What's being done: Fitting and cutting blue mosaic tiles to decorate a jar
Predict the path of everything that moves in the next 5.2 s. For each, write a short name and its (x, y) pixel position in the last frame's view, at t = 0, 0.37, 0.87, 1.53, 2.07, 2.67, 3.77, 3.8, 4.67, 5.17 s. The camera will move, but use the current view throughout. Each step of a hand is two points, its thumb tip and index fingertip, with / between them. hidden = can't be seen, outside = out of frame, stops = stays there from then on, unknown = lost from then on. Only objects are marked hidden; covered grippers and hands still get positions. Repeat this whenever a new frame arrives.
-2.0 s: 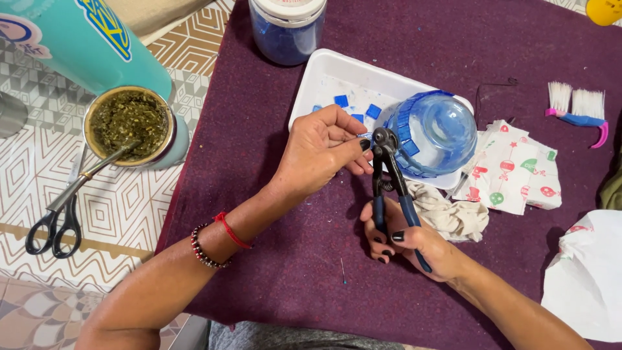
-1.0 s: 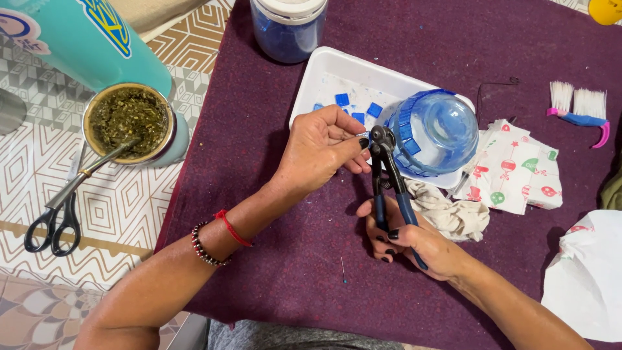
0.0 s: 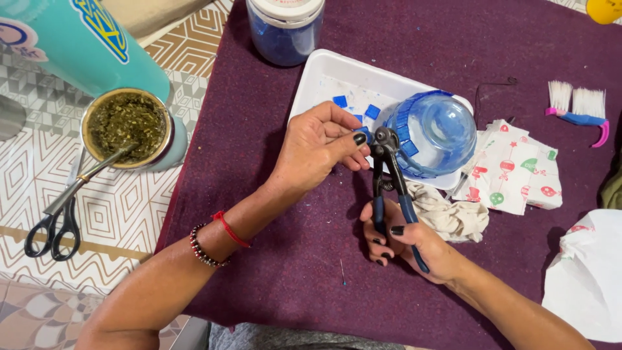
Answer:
tile nippers with dark blue handles: (391, 181) (390, 183) (386, 182) (387, 183) (390, 178) (384, 185) (351, 217) (352, 216) (355, 244) (355, 244)
small blue mosaic tile piece: (364, 134) (364, 135) (362, 134) (363, 135) (361, 134) (341, 113) (367, 135) (370, 138) (405, 191) (399, 190)
left hand: (363, 139)/(361, 129) (362, 139)/(358, 131) (360, 140)/(358, 130) (361, 141)/(358, 132) (360, 138)/(361, 127) (336, 119)/(359, 110) (361, 137)/(357, 133) (364, 142)/(358, 137) (393, 183)/(408, 186) (390, 194)/(409, 178)
right hand: (394, 234)/(359, 215) (393, 241)/(358, 218) (388, 240)/(357, 218) (395, 234)/(358, 212) (390, 221)/(365, 212) (391, 229)/(365, 217) (350, 249)/(377, 195) (347, 252)/(376, 197) (404, 196)/(409, 191) (410, 196)/(410, 186)

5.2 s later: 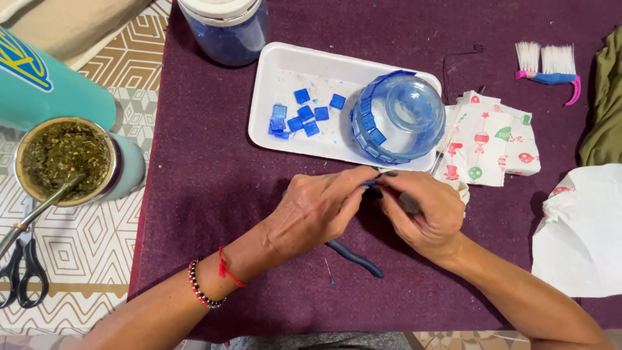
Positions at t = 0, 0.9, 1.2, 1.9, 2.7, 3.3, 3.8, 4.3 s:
small blue mosaic tile piece: (370, 183) (399, 150) (391, 147) (388, 145) (390, 148) (388, 149) (343, 127) (294, 103)
left hand: (362, 188)/(378, 170) (352, 171)/(359, 132) (350, 172)/(372, 135) (345, 176)/(375, 138) (334, 179)/(361, 140) (337, 174)/(363, 143) (362, 182)/(382, 163) (295, 113)/(300, 97)
right hand: (383, 187)/(381, 177) (408, 151)/(411, 150) (400, 147)/(405, 144) (398, 145)/(402, 141) (414, 155)/(404, 142) (391, 154)/(402, 141) (379, 182)/(382, 184) (353, 279)/(356, 190)

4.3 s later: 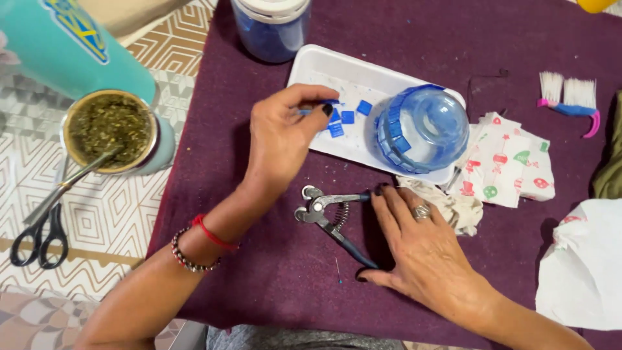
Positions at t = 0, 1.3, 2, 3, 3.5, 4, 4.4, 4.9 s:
tile nippers with dark blue handles: (341, 215) (386, 174) stops
small blue mosaic tile piece: (329, 102) (360, 128) (356, 127) stops
left hand: (330, 112)/(337, 97) (356, 132)/(357, 126) (353, 133)/(355, 128) stops
right hand: (361, 281)/(375, 194) (389, 232)/(372, 227) (393, 229)/(368, 214) (390, 229)/(377, 226) (392, 224)/(391, 226) (389, 225)/(374, 217) (395, 222)/(368, 209) (391, 225)/(365, 210)

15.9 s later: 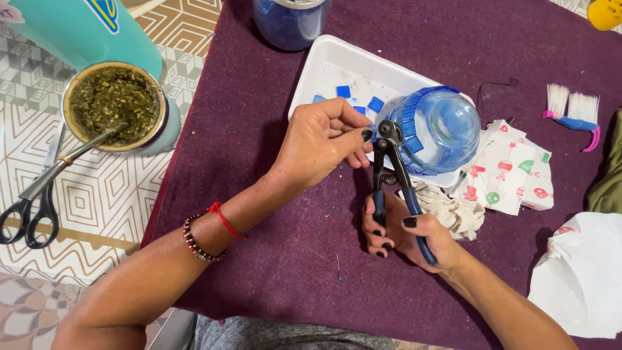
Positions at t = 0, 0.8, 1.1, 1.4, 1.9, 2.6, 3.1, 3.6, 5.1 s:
tile nippers with dark blue handles: (393, 172) (390, 176) (389, 176) (389, 175) (390, 177) (390, 175) (379, 186) (395, 179) (345, 213)
small blue mosaic tile piece: (372, 132) (373, 139) (372, 139) (371, 138) (371, 140) (372, 134) (361, 97) (357, 104) (357, 99)
left hand: (368, 134)/(371, 125) (367, 139)/(373, 133) (366, 139)/(372, 133) (366, 139)/(371, 132) (365, 139)/(371, 133) (362, 135)/(371, 127) (337, 112)/(361, 95) (350, 108)/(357, 101) (357, 107)/(361, 96)
right hand: (405, 223)/(362, 206) (396, 227)/(361, 211) (395, 228)/(361, 213) (393, 228)/(362, 214) (395, 231)/(362, 214) (396, 224)/(363, 214) (389, 239)/(391, 217) (399, 237)/(379, 213) (357, 252)/(369, 193)

